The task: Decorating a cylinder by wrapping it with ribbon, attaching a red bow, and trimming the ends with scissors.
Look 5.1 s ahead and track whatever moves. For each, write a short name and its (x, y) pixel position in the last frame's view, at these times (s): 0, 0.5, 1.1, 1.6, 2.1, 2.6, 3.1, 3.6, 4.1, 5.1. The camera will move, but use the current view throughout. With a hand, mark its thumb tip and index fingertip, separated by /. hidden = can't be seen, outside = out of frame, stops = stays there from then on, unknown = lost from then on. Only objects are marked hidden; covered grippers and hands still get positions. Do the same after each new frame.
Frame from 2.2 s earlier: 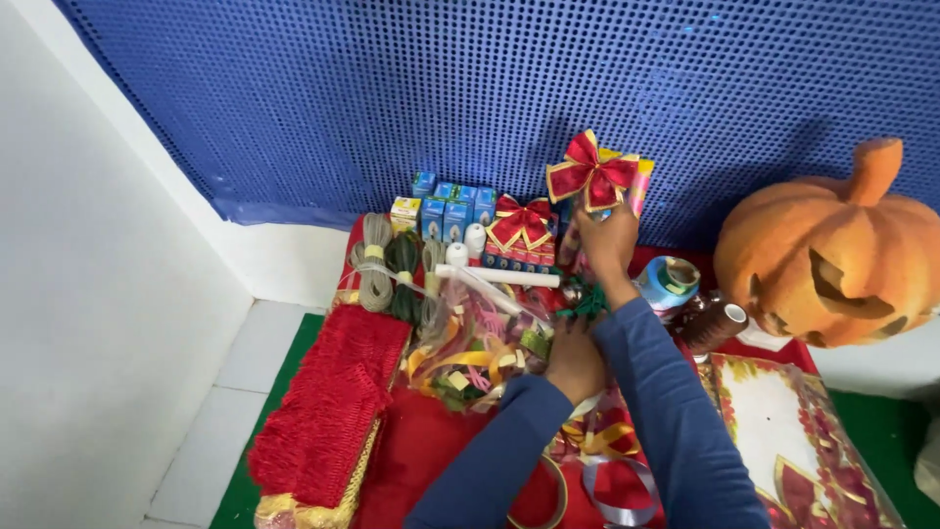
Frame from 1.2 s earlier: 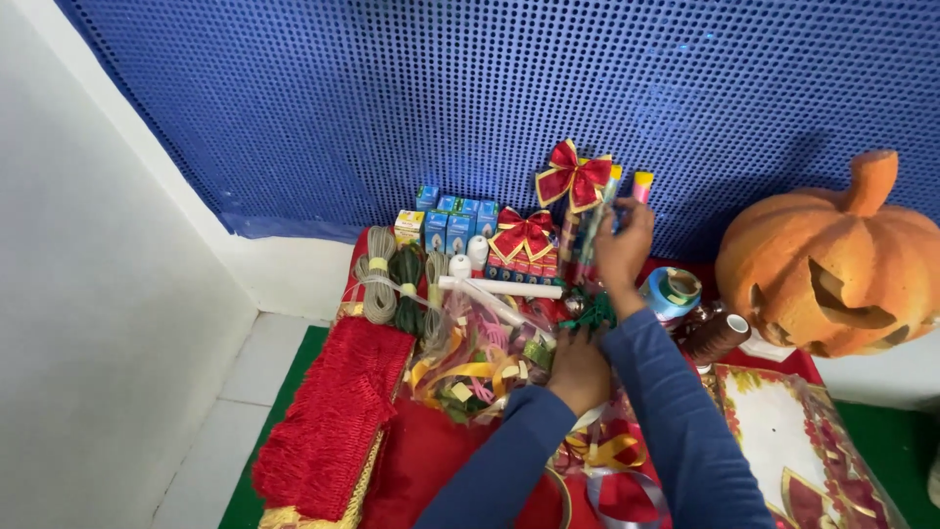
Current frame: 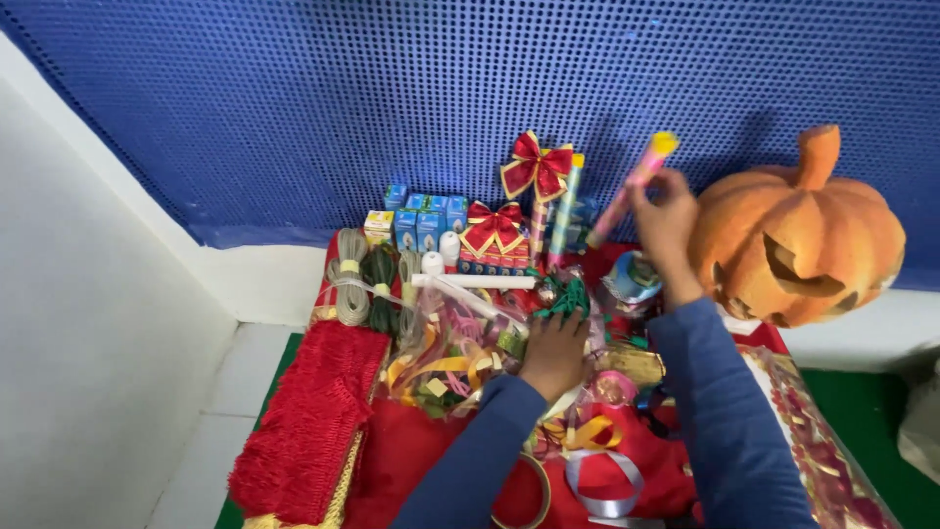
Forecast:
pink striped cylinder with yellow caps: (630, 191) (713, 309) (624, 391) (624, 392) (568, 366) (560, 364) (554, 365) stops
mauve satin ribbon: hidden hidden hidden hidden hidden hidden hidden (645, 395) (705, 356) (729, 378)
left hand: (591, 361)/(586, 325) (600, 335)/(617, 308) (602, 406)/(602, 393) (602, 412)/(601, 403) (547, 369)/(564, 375) (534, 367)/(564, 370) (528, 367)/(556, 371) stops
right hand: (635, 183)/(651, 177) (713, 276)/(724, 272) (618, 357)/(619, 356) (643, 354)/(627, 354) (643, 341)/(639, 334) (613, 367)/(598, 350) (605, 370)/(597, 359) (609, 365)/(600, 354) (676, 353)/(679, 333) (640, 394)/(622, 389)

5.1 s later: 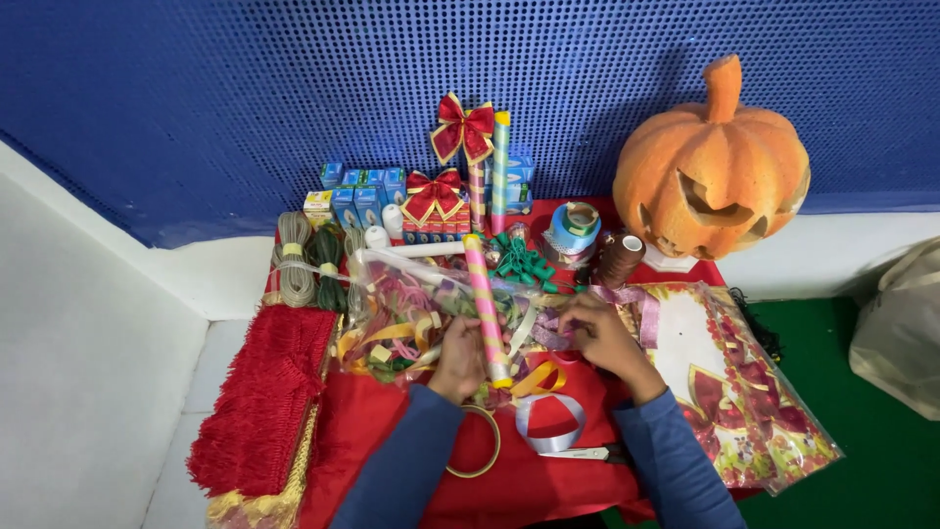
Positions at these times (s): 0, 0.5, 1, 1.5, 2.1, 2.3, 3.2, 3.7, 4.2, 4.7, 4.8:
pink striped cylinder with yellow caps: (486, 312) (489, 312) (496, 318) (508, 321) (527, 318) (538, 317) stops
bright pink ribbon: (566, 350) (567, 347) (572, 313) (560, 312) (558, 314) (550, 318) (554, 326) (567, 322) (553, 329) (546, 341) (546, 344)
left hand: (476, 319)/(501, 321) (476, 320)/(502, 321) (488, 317)/(510, 324) (515, 328)/(518, 340) (516, 340)/(523, 333) (515, 334)/(524, 328) (540, 349)/(538, 347) (533, 349)/(533, 350) (525, 365)/(535, 333) (543, 359)/(536, 355) (540, 356)/(536, 353)
right hand: (578, 332)/(560, 329) (570, 340)/(562, 327) (578, 305)/(580, 299) (572, 307)/(584, 307) (569, 307)/(579, 309) (563, 313)/(572, 311) (581, 302)/(577, 308) (606, 289)/(615, 293) (572, 313)/(573, 311) (560, 323)/(563, 329) (560, 324)/(563, 336)

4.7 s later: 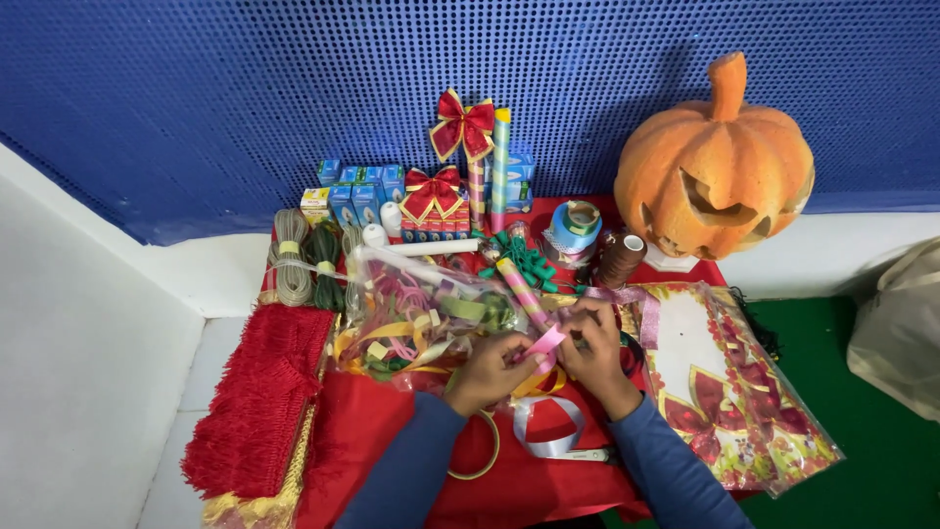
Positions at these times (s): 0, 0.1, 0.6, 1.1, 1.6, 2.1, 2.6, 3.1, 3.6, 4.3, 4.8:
bright pink ribbon: (546, 342) (546, 346) (527, 334) (525, 328) (526, 330) (515, 318) (514, 320) (518, 333) (518, 323) (521, 326) (523, 332)
black-handled scissors: (605, 456) (605, 456) (605, 456) (605, 456) (609, 453) (636, 434) (655, 389) (548, 395) (542, 403) stops
left hand: (542, 360)/(535, 356) (539, 357)/(536, 354) (523, 343)/(527, 332) (523, 336)/(526, 330) (525, 333)/(525, 329) (518, 325)/(515, 324) (512, 324)/(511, 329) (515, 329)/(513, 337) (510, 325)/(512, 321) (520, 333)/(516, 333) (522, 339)/(518, 339)
right hand: (560, 324)/(563, 330) (560, 325)/(563, 337) (631, 319)/(621, 321) (644, 476)/(626, 446) (651, 470)/(633, 444) (674, 460)/(659, 429) (617, 417)/(631, 388) (545, 430)/(530, 412) (534, 436)/(526, 424) stops

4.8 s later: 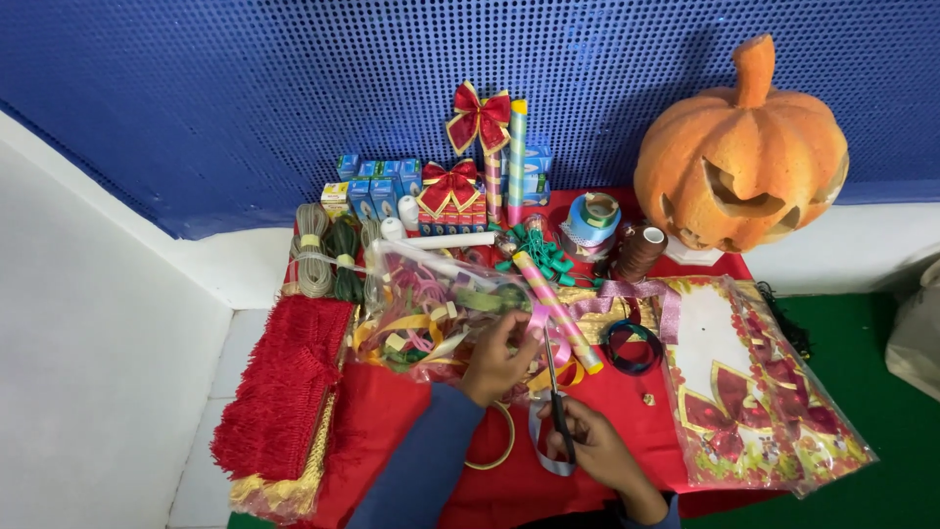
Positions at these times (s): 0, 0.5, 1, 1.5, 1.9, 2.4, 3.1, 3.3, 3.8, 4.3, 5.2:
bright pink ribbon: (540, 326) (541, 326) (542, 326) (542, 326) (540, 326) (535, 326) (536, 331) (539, 337) (546, 343) (552, 351) (553, 353)
left hand: (539, 333)/(535, 333) (540, 334)/(534, 333) (541, 332)/(535, 332) (541, 333)/(535, 336) (542, 333)/(535, 338) (532, 327)/(532, 329) (530, 330)/(525, 344) (534, 334)/(521, 351) (543, 342)/(528, 356) (552, 350)/(541, 363) (551, 352)/(540, 365)
right hand: (548, 432)/(542, 418) (548, 431)/(540, 418) (547, 430)/(540, 419) (547, 430)/(542, 421) (549, 431)/(544, 421) (550, 426)/(546, 423) (545, 444)/(545, 431) (561, 448)/(548, 433) (560, 445)/(549, 431) (565, 441)/(552, 429) (564, 440)/(557, 434)

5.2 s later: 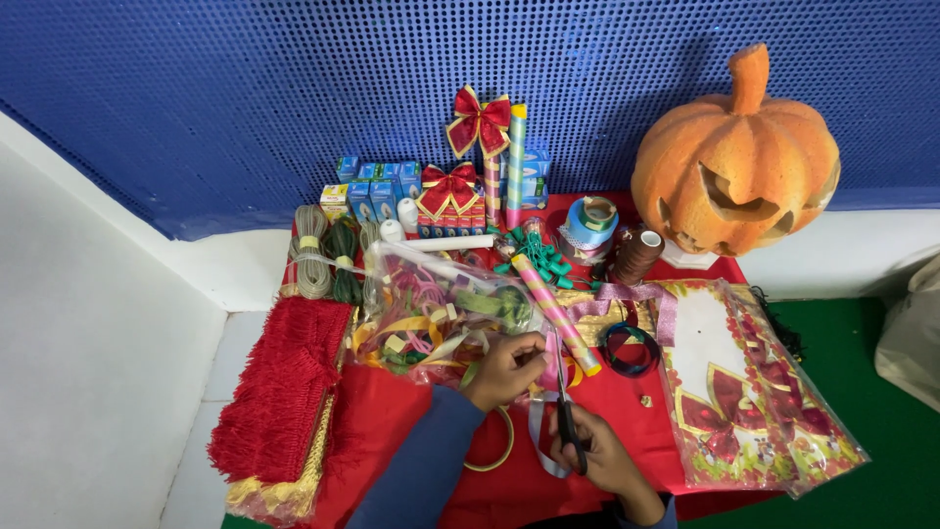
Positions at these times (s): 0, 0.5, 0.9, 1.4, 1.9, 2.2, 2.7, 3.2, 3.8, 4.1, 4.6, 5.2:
bright pink ribbon: (551, 356) (549, 355) (550, 357) (548, 358) (549, 357) (549, 356) (535, 332) (520, 389) (532, 354) (532, 349) (522, 332) (517, 333)
black-handled scissors: (562, 403) (561, 402) (561, 402) (560, 404) (566, 400) (566, 400) (608, 385) (643, 375) (657, 382) (693, 380) (702, 421) (720, 406)
dark teal ribbon coil: (630, 350) (630, 350) (630, 350) (630, 350) (630, 350) (630, 350) (630, 350) (630, 350) (630, 350) (630, 350) (637, 365) (639, 395)
left hand: (549, 354)/(537, 367) (546, 352)/(531, 367) (550, 351)/(530, 370) (549, 352)/(530, 369) (546, 350)/(529, 369) (549, 351)/(532, 371) (530, 332)/(529, 345) (535, 342)/(537, 352) (544, 351)/(542, 315) (545, 353)/(551, 322) (523, 322)/(519, 297) (507, 313)/(501, 289)
right hand: (562, 442)/(554, 436) (560, 443)/(554, 436) (561, 443)/(554, 436) (560, 449)/(554, 438) (571, 445)/(555, 431) (569, 446)/(555, 431) (594, 412)/(583, 399) (612, 383)/(604, 372) (611, 391)/(624, 372) (696, 419)/(723, 380) (714, 463)/(734, 415) (703, 446)/(745, 398)

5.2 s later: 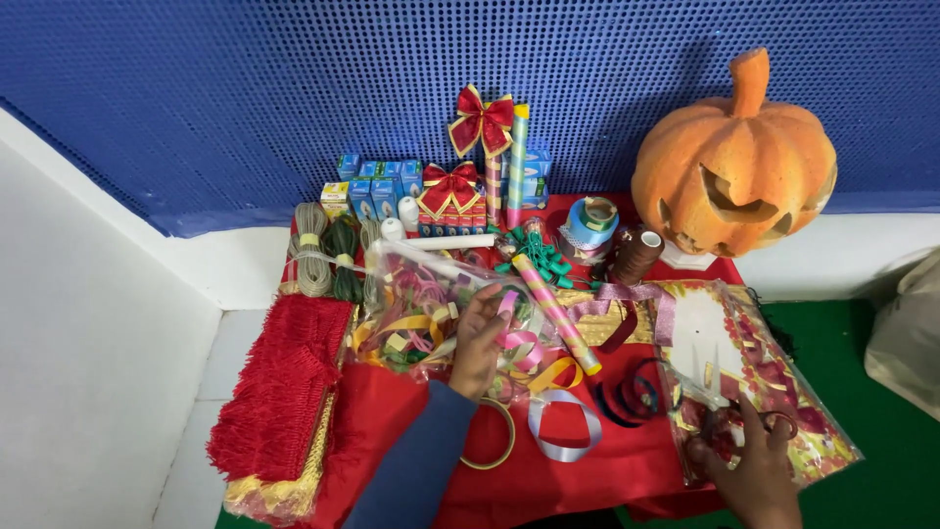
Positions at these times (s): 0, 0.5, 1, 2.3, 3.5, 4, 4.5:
bright pink ribbon: (517, 332) (519, 331) (512, 321) (561, 326) (657, 303) (674, 327) (679, 328)
left hand: (507, 312)/(501, 288) (507, 314)/(498, 289) (502, 317)/(492, 290) (515, 343)/(525, 304) (538, 337)/(555, 324) (571, 334)/(589, 327) (582, 327)/(588, 320)
right hand: (699, 444)/(741, 397) (710, 405)/(732, 392) (570, 310)/(561, 297) (606, 293)/(606, 289) (702, 302)/(713, 304) (718, 299)/(724, 306) (704, 298)/(712, 301)

